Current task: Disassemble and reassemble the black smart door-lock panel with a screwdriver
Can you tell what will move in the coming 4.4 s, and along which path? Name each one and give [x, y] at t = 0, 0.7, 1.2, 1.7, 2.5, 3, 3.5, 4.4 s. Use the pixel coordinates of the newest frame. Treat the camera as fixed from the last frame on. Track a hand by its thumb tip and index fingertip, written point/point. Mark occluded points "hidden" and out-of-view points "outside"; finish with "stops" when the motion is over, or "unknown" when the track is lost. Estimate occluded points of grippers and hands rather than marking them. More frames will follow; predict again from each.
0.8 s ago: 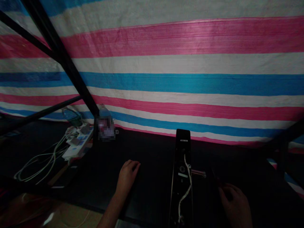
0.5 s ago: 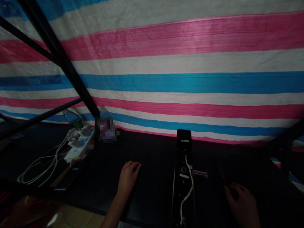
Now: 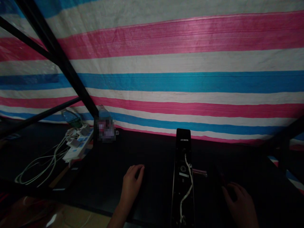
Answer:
black lock back cover plate: [183, 175] [183, 175] [183, 175] [183, 175] [188, 179] hidden hidden [215, 188]
dark-handled screwdriver: [223, 180] [229, 178] [230, 174] [231, 177] stops
white connector cable: [191, 187] [191, 187] [191, 187] [191, 187] [189, 180] [202, 186] stops
left hand: [144, 168]/[145, 167] [176, 191]/[173, 175] [176, 191]/[174, 175] [175, 190]/[173, 174] [172, 188]/[174, 175] [179, 192]/[175, 174] [177, 190]/[175, 174] [179, 174]/[178, 162]
right hand: [223, 187]/[226, 186] [230, 183]/[231, 183] [226, 176]/[228, 173] [180, 149]/[178, 144] [188, 154]/[184, 154] unknown

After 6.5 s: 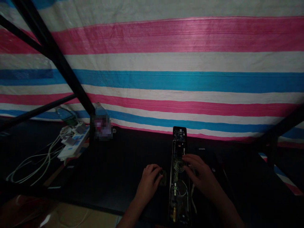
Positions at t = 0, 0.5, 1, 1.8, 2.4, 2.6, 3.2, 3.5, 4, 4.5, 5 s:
right hand: [186, 165]/[183, 159] [181, 168]/[176, 163] [164, 171]/[160, 168] [159, 171]/[156, 172] [160, 170]/[157, 170] [160, 169]/[157, 170] [162, 168]/[158, 168] [185, 146]/[182, 143] [175, 140]/[173, 140] stops

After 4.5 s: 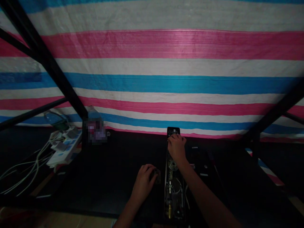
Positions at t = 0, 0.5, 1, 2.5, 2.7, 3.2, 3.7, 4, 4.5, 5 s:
right hand: [169, 141]/[167, 141] [170, 140]/[167, 141] [160, 141]/[158, 140] [171, 154]/[168, 154] [171, 154]/[168, 155] [171, 153]/[169, 154] [164, 146]/[162, 147] [163, 141]/[161, 142] [159, 148]/[157, 146] [159, 156]/[157, 154]

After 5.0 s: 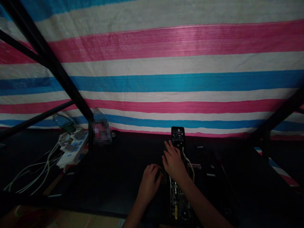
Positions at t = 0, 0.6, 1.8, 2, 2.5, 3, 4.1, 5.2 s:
white connector cable: [194, 175] [194, 175] [197, 177] [201, 176] [205, 188] [207, 181] [207, 178] [206, 178]
left hand: [160, 175]/[163, 171] [160, 175]/[163, 171] [162, 174]/[164, 166] [177, 184]/[179, 172] [180, 187]/[183, 172] [179, 183]/[173, 167] [173, 174]/[173, 167] [171, 174]/[173, 168]
right hand: [164, 156]/[162, 154] [165, 162]/[162, 163] [184, 150]/[180, 141] [183, 145]/[182, 143] [183, 142]/[181, 142] [195, 139]/[193, 140] [204, 147]/[201, 142] [189, 170]/[183, 163]

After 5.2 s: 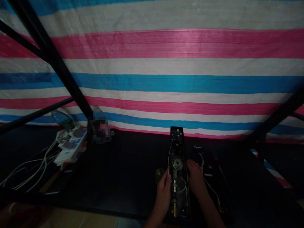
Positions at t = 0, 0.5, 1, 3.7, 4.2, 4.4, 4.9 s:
left hand: [170, 173]/[172, 167] [169, 173]/[171, 166] [169, 174]/[170, 166] [169, 174]/[174, 173] stops

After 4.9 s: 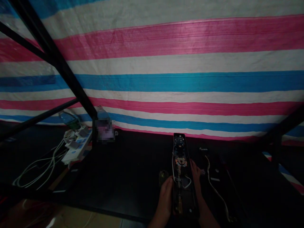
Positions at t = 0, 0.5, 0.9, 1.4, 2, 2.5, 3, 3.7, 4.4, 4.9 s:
left hand: [171, 178]/[176, 176] [172, 177]/[178, 176] [172, 177]/[176, 173] [175, 178]/[176, 173] [175, 178]/[175, 173] [177, 182]/[175, 172] [180, 185]/[175, 171] [175, 179]/[175, 172] [176, 178]/[175, 172] unknown
right hand: [190, 171]/[183, 162] [190, 172]/[183, 163] [189, 170]/[183, 161] [189, 169]/[182, 159] [189, 169]/[182, 159] [189, 170]/[181, 162] [189, 171]/[181, 161] [187, 172]/[180, 163] [198, 170]/[189, 158] unknown

